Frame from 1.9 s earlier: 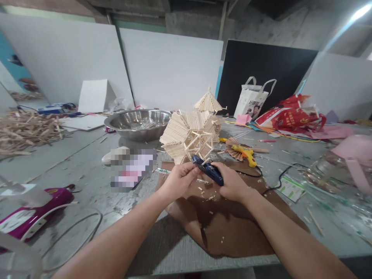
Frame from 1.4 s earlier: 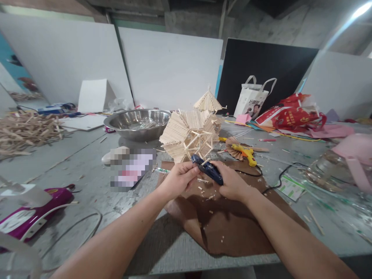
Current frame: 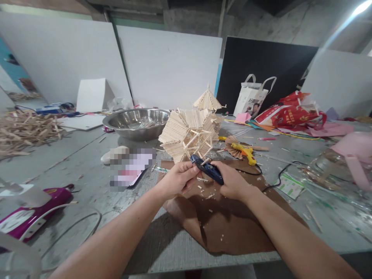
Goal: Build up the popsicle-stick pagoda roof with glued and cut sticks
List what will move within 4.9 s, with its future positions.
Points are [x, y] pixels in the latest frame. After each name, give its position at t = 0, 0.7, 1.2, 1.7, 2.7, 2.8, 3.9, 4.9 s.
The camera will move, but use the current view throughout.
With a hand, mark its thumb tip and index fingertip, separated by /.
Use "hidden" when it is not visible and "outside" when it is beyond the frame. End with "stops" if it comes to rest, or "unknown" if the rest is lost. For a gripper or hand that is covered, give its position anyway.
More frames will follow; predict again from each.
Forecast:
blue-handled cutters: [208, 168] [207, 167] [207, 168] [208, 168] [219, 174] [218, 177] [219, 180] [219, 180]
short wooden stick: [204, 162] [203, 160] [203, 161] [203, 160] [205, 163] [207, 165] hidden [207, 175]
left hand: [201, 168]/[198, 178] [197, 167]/[196, 177] [199, 167]/[196, 178] [199, 168]/[196, 178] [203, 168]/[203, 176] [204, 170]/[203, 177] [203, 180]/[199, 187] [210, 177]/[207, 180]
right hand: [215, 183]/[208, 166] [215, 182]/[208, 165] [216, 182]/[208, 165] [216, 180]/[210, 167] [227, 185]/[220, 171] [223, 188]/[219, 172] [210, 179]/[208, 183] [209, 172]/[207, 175]

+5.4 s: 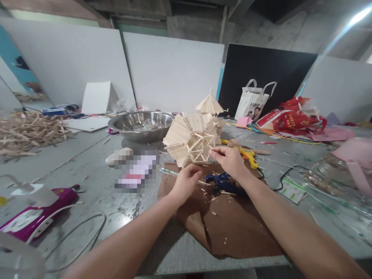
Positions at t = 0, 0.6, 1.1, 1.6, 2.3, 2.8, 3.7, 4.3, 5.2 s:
blue-handled cutters: [223, 182] [223, 182] [223, 182] [223, 182] [223, 182] [223, 182] [223, 182] [223, 182] [234, 166]
short wooden stick: [210, 150] [205, 154] [204, 154] [203, 158] [204, 157] [204, 158] [205, 162] [211, 175] [208, 175]
left hand: [203, 172]/[202, 173] [202, 174]/[203, 173] [202, 174]/[204, 174] [202, 174]/[203, 171] [202, 173]/[202, 169] [203, 173]/[203, 166] [204, 172]/[202, 180] [212, 179]/[215, 178] [208, 177]/[208, 181]
right hand: [211, 153]/[209, 154] [204, 154]/[203, 156] [204, 154]/[204, 157] [204, 156]/[202, 157] [205, 155]/[202, 155] [205, 155]/[202, 155] [206, 162]/[204, 163] [220, 168]/[218, 170] [244, 177]/[240, 171]

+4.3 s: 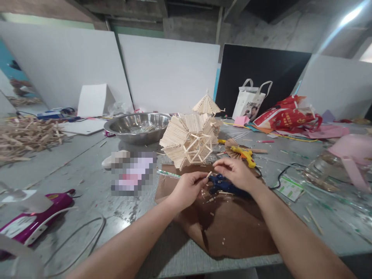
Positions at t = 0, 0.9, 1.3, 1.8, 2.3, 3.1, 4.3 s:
blue-handled cutters: [222, 184] [231, 166] [228, 162] [221, 174] [225, 169] [211, 173] [210, 173]
short wooden stick: [208, 175] [204, 176] [194, 167] [196, 167] [198, 168] [197, 173] [197, 173]
left hand: [209, 180]/[212, 178] [205, 178]/[205, 182] [197, 169]/[202, 174] [199, 170]/[200, 178] [199, 171]/[200, 178] [199, 176]/[204, 175] [198, 176]/[203, 179]
right hand: [217, 169]/[215, 170] [241, 177]/[237, 171] [234, 182]/[229, 181] [218, 201]/[206, 186] [223, 191]/[211, 174] [215, 184]/[210, 166] [217, 184]/[211, 168]

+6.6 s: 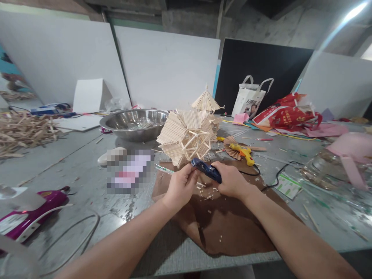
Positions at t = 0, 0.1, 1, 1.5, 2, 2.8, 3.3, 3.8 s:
blue-handled cutters: [207, 170] [207, 170] [221, 179] stops
short wooden stick: hidden hidden [206, 172] [208, 177] [204, 170] [200, 166] stops
yellow hot glue gun: [242, 152] [242, 152] [242, 152] [242, 151] [245, 141] [230, 153] stops
left hand: [198, 172]/[197, 178] [198, 171]/[197, 179] [205, 176]/[207, 174] [206, 180]/[207, 184] [204, 175]/[205, 180] [201, 171]/[199, 175] stops
right hand: [214, 180]/[210, 171] [213, 180]/[211, 172] [225, 161]/[225, 157] [247, 156]/[247, 155] [240, 153]/[242, 151] [228, 165]/[226, 162] [229, 164]/[231, 166] [230, 164]/[232, 166]

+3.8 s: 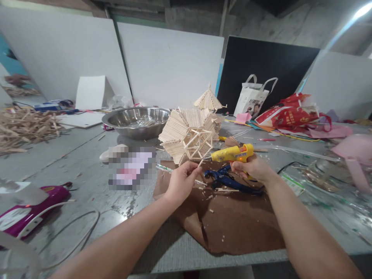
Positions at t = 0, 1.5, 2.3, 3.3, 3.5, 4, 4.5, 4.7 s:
short wooden stick: [200, 164] [200, 163] [201, 163] [206, 163] [208, 147] [204, 150] [201, 153] [200, 154]
yellow hot glue gun: [235, 154] [238, 151] [246, 156] stops
left hand: [200, 169]/[199, 171] [200, 168]/[200, 171] [205, 168]/[200, 174] [206, 169]/[203, 178] [202, 168]/[200, 173] [197, 168]/[197, 166] stops
right hand: [232, 164]/[234, 165] [235, 158]/[235, 161] [248, 153]/[252, 158] [210, 161]/[204, 157] [207, 151]/[204, 151] [204, 151]/[202, 152] stops

